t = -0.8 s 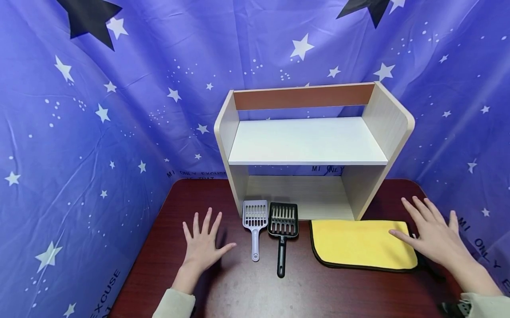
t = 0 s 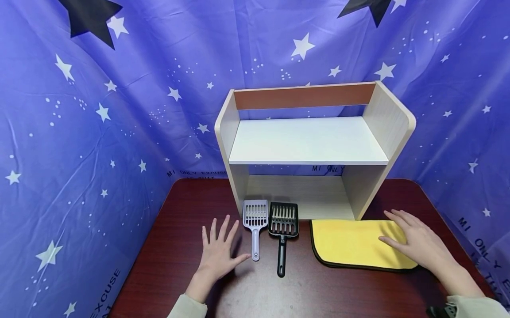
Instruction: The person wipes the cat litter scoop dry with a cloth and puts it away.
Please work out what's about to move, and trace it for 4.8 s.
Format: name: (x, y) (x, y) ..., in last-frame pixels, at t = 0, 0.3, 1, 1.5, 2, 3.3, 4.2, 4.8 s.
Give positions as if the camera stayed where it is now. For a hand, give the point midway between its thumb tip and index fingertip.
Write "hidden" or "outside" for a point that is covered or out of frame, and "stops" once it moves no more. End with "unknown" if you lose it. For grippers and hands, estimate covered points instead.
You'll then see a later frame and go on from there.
yellow cloth with black trim: (363, 244) (363, 244) (363, 244) (363, 244) (363, 244) (354, 246) (343, 246) (343, 251)
left hand: (247, 240) (252, 242) (266, 246) (274, 247) (282, 249) (288, 255) (277, 251) (268, 244)
right hand: (389, 226) (382, 229) (374, 230) (373, 228) (370, 230) (367, 241) (360, 235) (356, 230)

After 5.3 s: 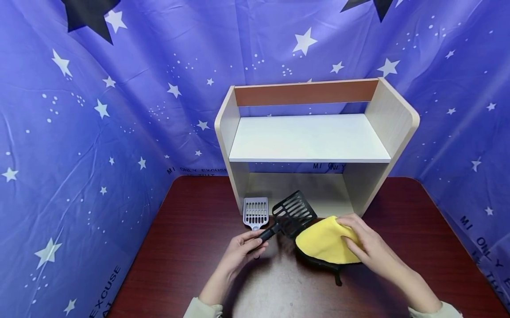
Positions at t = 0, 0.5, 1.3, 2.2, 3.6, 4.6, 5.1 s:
black litter scoop: (290, 218) (298, 227) (302, 241) (306, 240) (300, 234) stops
left hand: (267, 238) (273, 243) (285, 251) (290, 254) (275, 252) (271, 251) (277, 251)
right hand: (344, 232) (336, 231) (329, 228) (334, 227) (347, 222) (342, 221) (333, 225)

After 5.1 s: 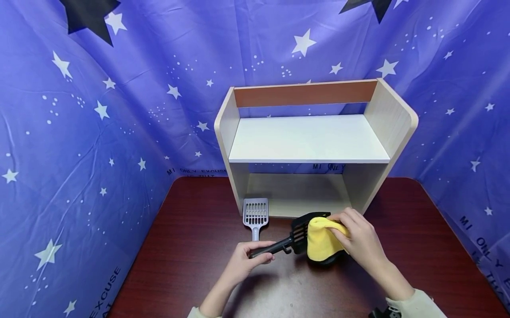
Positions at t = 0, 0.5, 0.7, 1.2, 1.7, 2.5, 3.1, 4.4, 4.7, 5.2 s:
black litter scoop: (300, 236) (299, 237) (301, 239) (300, 234) (294, 228) (302, 242) (308, 250) (291, 232) (289, 231) (302, 246)
yellow cloth with black trim: (324, 240) (317, 243) (319, 244) (325, 237) (341, 226) (332, 220) (316, 228) (334, 236) (336, 235) (325, 226)
left hand: (277, 252) (284, 253) (286, 254) (277, 251) (264, 245) (266, 250) (272, 251) (255, 241) (253, 241) (265, 249)
right hand: (333, 226) (323, 227) (329, 227) (339, 220) (358, 213) (348, 213) (323, 226) (338, 226) (342, 222) (332, 218)

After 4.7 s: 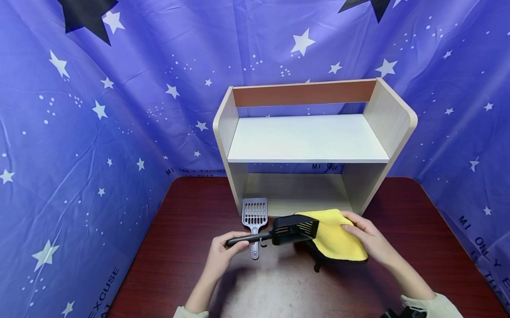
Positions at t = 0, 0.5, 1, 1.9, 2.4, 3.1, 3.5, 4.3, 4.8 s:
black litter scoop: (288, 231) (301, 246) (304, 248) (296, 240) (288, 231) (279, 218) (295, 225) (298, 220) (294, 214)
yellow cloth with black trim: (335, 235) (324, 226) (312, 229) (318, 230) (328, 238) (328, 239) (327, 244) (329, 225) (323, 223)
left hand: (252, 241) (264, 249) (268, 250) (259, 243) (251, 239) (245, 231) (260, 237) (285, 256) (288, 249)
right hand: (341, 222) (331, 218) (321, 229) (326, 228) (334, 229) (341, 223) (334, 219) (338, 215) (334, 216)

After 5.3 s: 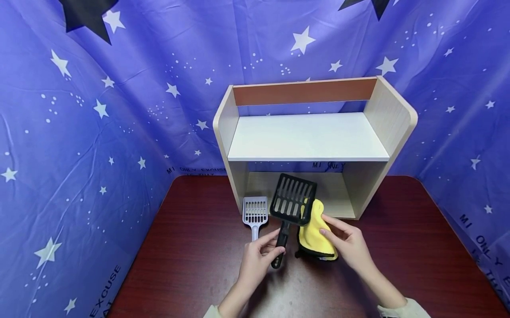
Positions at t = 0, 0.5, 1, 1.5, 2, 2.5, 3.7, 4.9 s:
black litter scoop: (291, 205) (288, 202) (288, 200) (291, 201) (284, 193) (270, 173) (249, 135) (250, 134)
yellow cloth with black trim: (316, 232) (309, 239) (303, 243) (302, 247) (300, 246) (302, 247) (304, 251) (308, 251)
left hand: (287, 241) (287, 237) (288, 237) (290, 239) (281, 229) (268, 209) (243, 155) (239, 211)
right hand: (326, 224) (318, 231) (312, 234) (306, 237) (308, 237) (311, 239) (312, 241) (318, 241)

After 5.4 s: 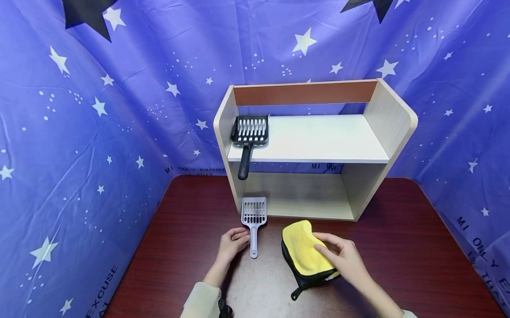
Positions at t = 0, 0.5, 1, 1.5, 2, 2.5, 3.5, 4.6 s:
lavender litter scoop: (253, 217) (254, 218) (262, 215) (289, 227) (297, 240) (300, 239) stops
yellow cloth with black trim: (308, 252) (309, 253) (313, 253) (312, 250) (313, 247) (314, 247) (323, 241) (316, 242)
left hand: (251, 235) (250, 239) (250, 232) (270, 242) (284, 249) (289, 252) (282, 252) (290, 249)
right hand: (318, 242) (319, 242) (317, 241) (316, 238) (320, 231) (325, 230) (337, 226) (325, 228)

